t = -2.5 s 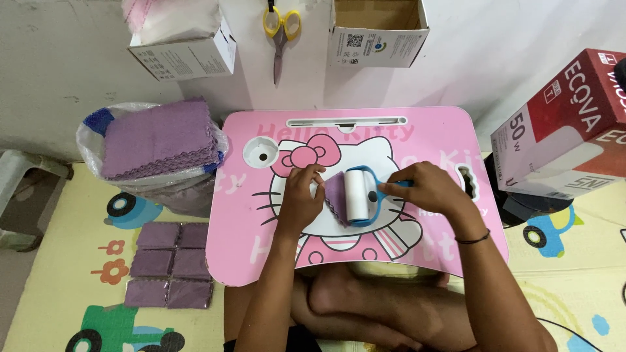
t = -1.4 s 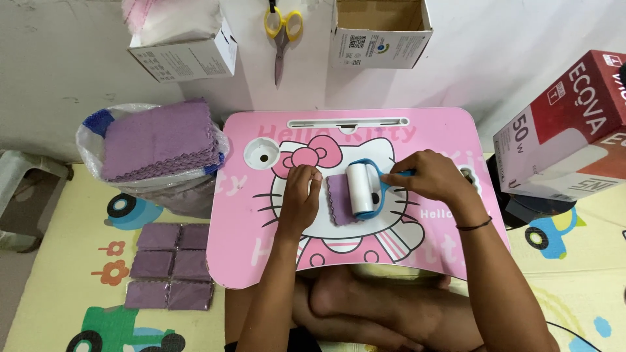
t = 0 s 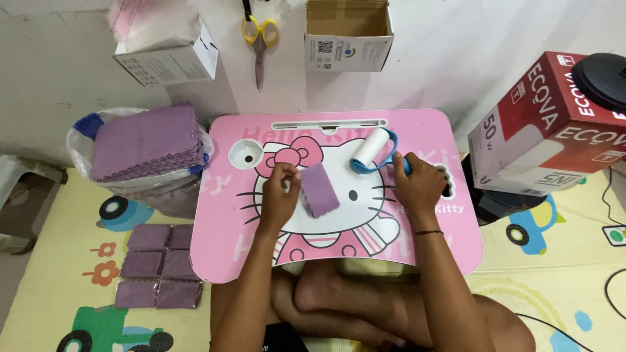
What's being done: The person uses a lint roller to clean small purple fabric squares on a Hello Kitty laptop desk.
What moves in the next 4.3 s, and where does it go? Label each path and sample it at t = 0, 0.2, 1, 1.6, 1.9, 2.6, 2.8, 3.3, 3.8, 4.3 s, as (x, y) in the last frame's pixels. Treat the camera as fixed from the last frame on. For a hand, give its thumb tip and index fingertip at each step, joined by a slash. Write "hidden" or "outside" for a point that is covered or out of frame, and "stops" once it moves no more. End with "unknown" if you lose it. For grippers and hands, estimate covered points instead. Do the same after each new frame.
blue-handled lint roller: (379, 154) (379, 155) (378, 153) (330, 191) (353, 190) (349, 192) (375, 192) (339, 196) (300, 198) (319, 196)
folded purple fabric square: (318, 190) (301, 166) (320, 199) (316, 201) (317, 201) (317, 201) (324, 199) (307, 204) (302, 202) (295, 202)
left hand: (299, 176)/(296, 173) (296, 164)/(289, 161) (297, 192)/(299, 186) (303, 210)/(302, 194) (304, 210)/(301, 194) (308, 206)/(294, 209) (306, 205)/(299, 198) (293, 194)/(292, 186) (272, 182)/(278, 175) (270, 181)/(280, 181)
right hand: (395, 155)/(403, 169) (395, 155)/(403, 169) (395, 153)/(402, 168) (345, 185)/(351, 190) (370, 184)/(375, 188) (363, 185)/(370, 189) (393, 188)/(396, 192) (353, 189)/(362, 193) (311, 190)/(320, 194) (329, 188)/(342, 193)

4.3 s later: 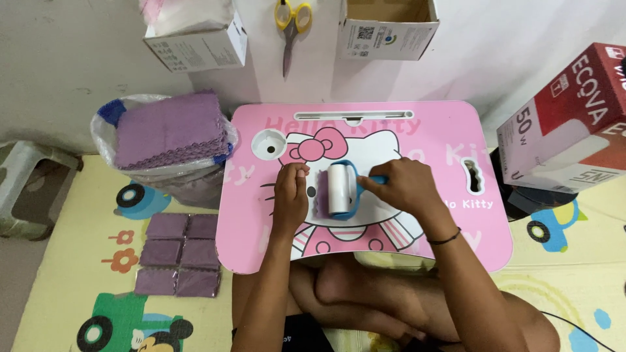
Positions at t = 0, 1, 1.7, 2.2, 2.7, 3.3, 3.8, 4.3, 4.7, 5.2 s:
blue-handled lint roller: (350, 188) (352, 171) (348, 181) (392, 173) (404, 141) outside outside (393, 10) stops
folded purple fabric square: (325, 194) (331, 200) (347, 183) (345, 182) (340, 178) (337, 171) (333, 177) (324, 194) (365, 170) (366, 171)
left hand: (300, 171)/(309, 171) (310, 180)/(314, 176) (319, 178)/(313, 169) (319, 178)/(318, 176) (317, 172)/(314, 174) (313, 168)/(311, 156) (310, 171)/(308, 160) (318, 178)/(314, 168) (309, 174)/(311, 167) (298, 146)/(293, 137)
right hand: (363, 180)/(374, 186) (368, 170)/(372, 179) (364, 174)/(372, 178) (410, 168)/(414, 172) (437, 173)/(434, 149) outside outside (349, 199)/(322, 175) (370, 174)/(363, 167) (373, 171)/(364, 165)

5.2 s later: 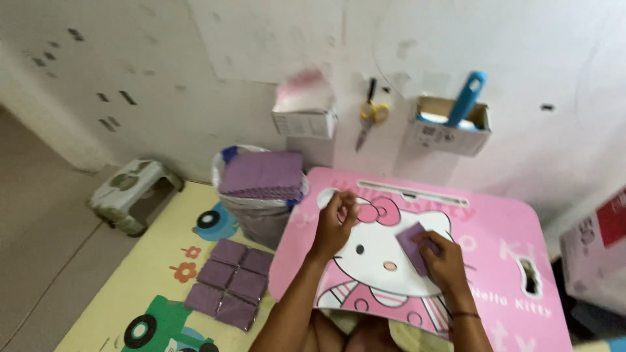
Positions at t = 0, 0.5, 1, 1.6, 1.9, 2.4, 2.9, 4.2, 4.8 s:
folded purple fabric square: (415, 246) (417, 249) (418, 248) (416, 245) (422, 240) (413, 249) (424, 245) (460, 227) (437, 234)
small clear plastic sleeve: hidden hidden hidden (319, 79) (386, 166) (410, 262) (400, 249) (413, 238) (405, 249)
left hand: (359, 207)/(355, 200) (315, 110)/(323, 96) (318, 99)/(318, 99) (320, 71)/(309, 75) (391, 169)/(381, 165) (419, 273)/(414, 283) (406, 274)/(399, 245) (394, 245)/(390, 239) (397, 253)/(394, 248)
right hand: (421, 248)/(414, 241) (427, 252)/(418, 245) (426, 249)/(419, 245) (425, 246)/(415, 240) (428, 244)/(421, 246) (412, 262)/(411, 263) (423, 250)/(419, 252) (456, 240)/(461, 223) (429, 244)/(442, 224)

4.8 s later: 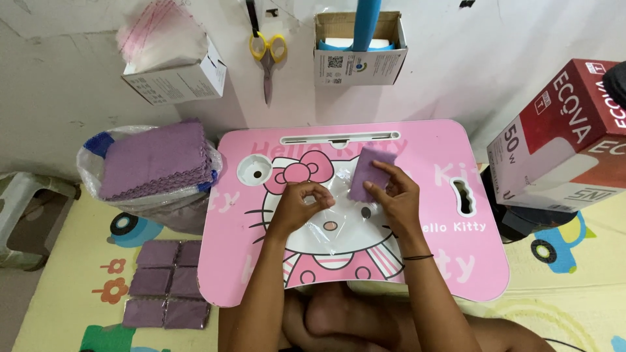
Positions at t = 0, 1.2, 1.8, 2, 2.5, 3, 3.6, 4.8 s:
folded purple fabric square: (371, 175) (370, 188) (377, 174) (368, 181) (358, 192) (365, 186) (362, 191) (361, 209)
small clear plastic sleeve: (342, 198) (341, 203) (344, 203) (343, 204) (341, 212) (336, 217) (342, 211) (337, 215)
left hand: (335, 205)/(331, 199) (331, 195)/(329, 205) (329, 197)/(329, 201) (329, 195)/(329, 202) (331, 194)/(334, 199) (335, 196)/(340, 196) (326, 190)/(339, 185) (332, 192)/(340, 195)
right hand: (365, 187)/(374, 162) (369, 196)/(371, 193) (370, 186)/(375, 168) (360, 190)/(384, 147) (363, 195)/(370, 194) (366, 185)/(368, 192) (363, 193)/(368, 194) (352, 194)/(353, 184)

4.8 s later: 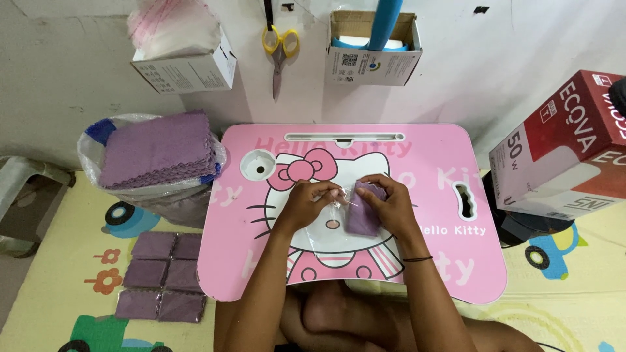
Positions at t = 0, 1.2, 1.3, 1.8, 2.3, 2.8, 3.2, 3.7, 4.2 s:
folded purple fabric square: (365, 208) (358, 197) (356, 198) (342, 199) stops
small clear plastic sleeve: (340, 213) (351, 201) (351, 201) (349, 200) (350, 203) (345, 200) stops
left hand: (336, 190)/(344, 194) (331, 190)/(324, 158) (331, 188)/(324, 158) (335, 195)/(329, 162) (337, 197)/(336, 177) (329, 189)/(329, 179) (333, 193)/(326, 181) (328, 185)/(333, 179) (317, 182)/(322, 179)
right hand: (356, 193)/(357, 182) (358, 198)/(362, 188) (360, 195)/(359, 188) (353, 209)/(356, 188) (340, 214)/(354, 201) (372, 178)/(367, 164) (359, 192)/(357, 187) (363, 188)/(358, 190) (373, 193)/(362, 189)

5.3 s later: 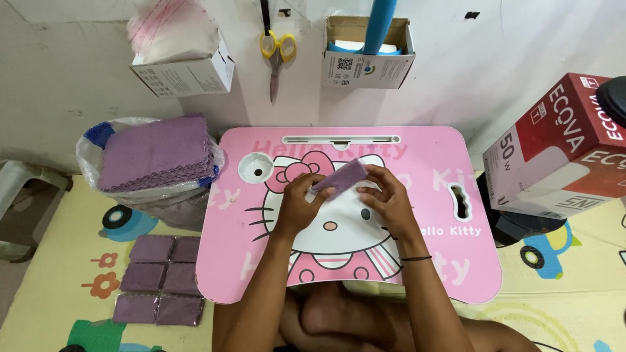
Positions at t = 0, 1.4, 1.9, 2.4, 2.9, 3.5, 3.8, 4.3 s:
folded purple fabric square: (339, 181) (350, 191) (347, 188) (344, 187) (342, 184) stops
small clear plastic sleeve: (339, 182) (350, 190) (347, 188) (344, 186) (342, 183) stops
left hand: (333, 190)/(328, 186) (329, 190)/(325, 169) (324, 181)/(323, 170) (326, 189)/(327, 182) (321, 183)/(323, 172) (320, 181)/(320, 171) stops
right hand: (357, 196)/(363, 169) (361, 188)/(374, 153) (362, 187)/(363, 173) stops

